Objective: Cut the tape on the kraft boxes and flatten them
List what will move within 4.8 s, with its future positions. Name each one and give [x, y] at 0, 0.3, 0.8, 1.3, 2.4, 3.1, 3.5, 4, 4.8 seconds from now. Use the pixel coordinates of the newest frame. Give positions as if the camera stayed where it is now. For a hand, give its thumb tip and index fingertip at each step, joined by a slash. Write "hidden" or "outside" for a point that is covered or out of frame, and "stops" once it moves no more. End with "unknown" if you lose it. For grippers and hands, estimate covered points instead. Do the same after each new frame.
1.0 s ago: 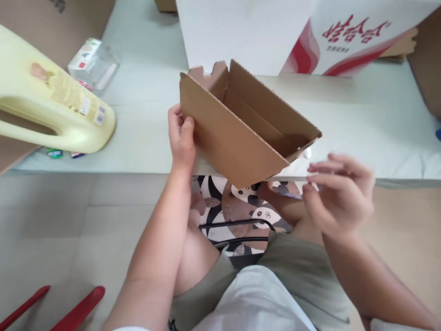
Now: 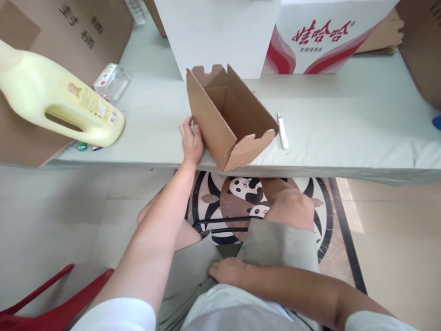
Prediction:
kraft cardboard box: [229, 118] [228, 116] [227, 115] [228, 117] [235, 112] [243, 117] [243, 123] [234, 118] [227, 97]
right hand: [213, 282]/[212, 277] [220, 284]/[218, 281] [211, 271]/[211, 264] [220, 270]/[217, 258] [264, 116]/[270, 115] [271, 126]/[272, 111] [285, 115]/[274, 119] [269, 123]/[259, 126] [268, 122]/[264, 105]

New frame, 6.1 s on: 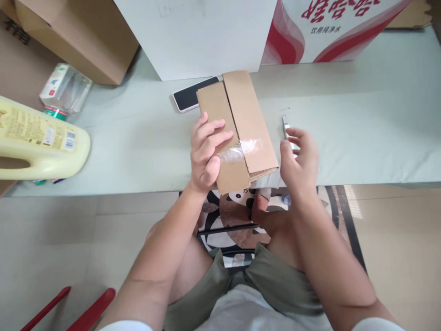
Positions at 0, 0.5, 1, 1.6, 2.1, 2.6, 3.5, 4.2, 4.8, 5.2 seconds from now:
kraft cardboard box: [238, 131] [236, 131] [235, 130] [239, 129] [241, 130] [241, 125] [240, 126] [219, 111] [232, 118] [235, 115]
white utility knife: [287, 131] [279, 150] [295, 218] [271, 206] [265, 200] [269, 199] [327, 201] [270, 131] stops
left hand: [224, 146]/[228, 139] [216, 158]/[230, 138] [223, 160]/[236, 137] [224, 161]/[236, 139] [224, 163]/[236, 140] [225, 161]/[236, 137] [225, 163]/[234, 138] [156, 127]/[190, 118] [183, 123]/[183, 122] [191, 126]/[191, 130]
right hand: [282, 145]/[281, 131] [282, 149]/[273, 134] [281, 200]/[269, 197] [255, 189]/[248, 188] [253, 181]/[243, 182] [254, 179]/[246, 179] [263, 170]/[263, 162] [272, 155]/[270, 134] [252, 165]/[265, 127] [259, 151]/[272, 130]

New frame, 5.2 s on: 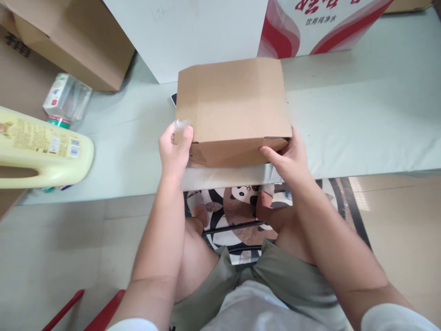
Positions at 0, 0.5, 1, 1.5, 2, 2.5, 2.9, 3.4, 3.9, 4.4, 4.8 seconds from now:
kraft cardboard box: [233, 112] [229, 127] [210, 121] [216, 109] outside outside hidden hidden hidden hidden hidden
kraft cardboard box: [81, 42] [81, 42] [81, 42] [81, 42] [81, 42] [81, 42] [81, 42] [81, 42] [77, 37] [216, 146] [226, 157]
right hand: [259, 147]/[270, 125] [302, 127]/[290, 133] [278, 133]/[281, 128] [282, 132]/[282, 130] outside outside [342, 72]/[340, 71] [134, 74]/[122, 73] [54, 54]/[56, 47] [217, 132]/[217, 118] [265, 149]/[283, 130]

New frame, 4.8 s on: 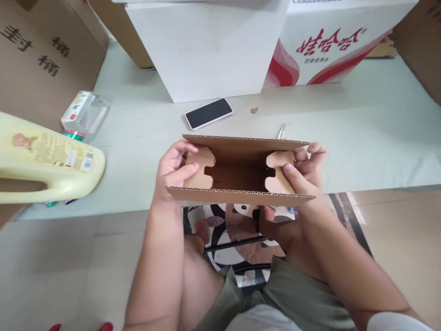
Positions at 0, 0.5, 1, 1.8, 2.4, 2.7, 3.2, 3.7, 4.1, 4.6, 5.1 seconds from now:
kraft cardboard box: [241, 171] [239, 165] [241, 167] [225, 149] [247, 126] [252, 127] [248, 138] [246, 147] [253, 146] stops
white utility knife: [282, 132] [282, 132] [282, 132] [282, 132] [282, 132] [282, 132] [282, 132] [282, 132] [282, 132] [283, 145] [354, 150]
left hand: [202, 165]/[194, 152] [200, 154]/[188, 133] [210, 158]/[197, 160] [178, 149]/[179, 145] [196, 154]/[201, 132] [227, 184]/[218, 134] [226, 156]/[232, 166] [223, 153]/[218, 131] [244, 166]/[251, 144] [243, 164]/[252, 143] [250, 164]/[253, 142]
right hand: [285, 166]/[300, 149] [295, 170]/[278, 164] [289, 166]/[281, 151] [290, 154]/[271, 144] [271, 160]/[258, 153] [278, 162]/[262, 146] [294, 174]/[283, 151] [272, 187]/[267, 171] [310, 160]/[296, 151] [282, 159]/[281, 156] [352, 197]/[353, 165]

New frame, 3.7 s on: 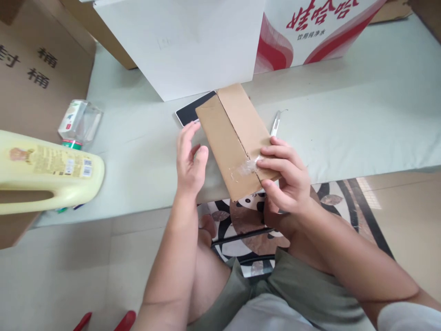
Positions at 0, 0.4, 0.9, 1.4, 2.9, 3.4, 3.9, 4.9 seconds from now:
kraft cardboard box: [236, 141] [246, 140] [246, 139] [248, 140] [250, 137] [251, 134] [221, 130] [242, 132]
white utility knife: [276, 124] [276, 124] [279, 134] [357, 146] [355, 205] [304, 136] [300, 140] [300, 140]
left hand: [210, 150]/[204, 127] [231, 161]/[238, 138] [229, 160]/[239, 137] [236, 160]/[241, 136] [242, 160]/[243, 134] [230, 160]/[237, 133] [166, 142]/[188, 135] [200, 147]/[196, 133]
right hand: [261, 182]/[253, 165] [302, 149]/[287, 141] [278, 150]/[277, 147] [341, 188]/[340, 153] [370, 205]/[335, 210] [279, 157]/[286, 138] [272, 165]/[268, 154] [269, 160]/[278, 136]

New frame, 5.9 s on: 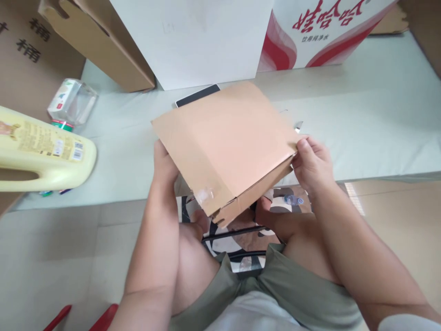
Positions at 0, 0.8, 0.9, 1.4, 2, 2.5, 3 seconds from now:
kraft cardboard box: [227, 150] [222, 160] [225, 155] [227, 134] outside hidden hidden
right hand: [295, 139]/[289, 147] [275, 148]/[274, 157] [270, 151]/[276, 158] [273, 149]/[277, 155] outside [379, 86]/[376, 86] [226, 85]/[221, 82]

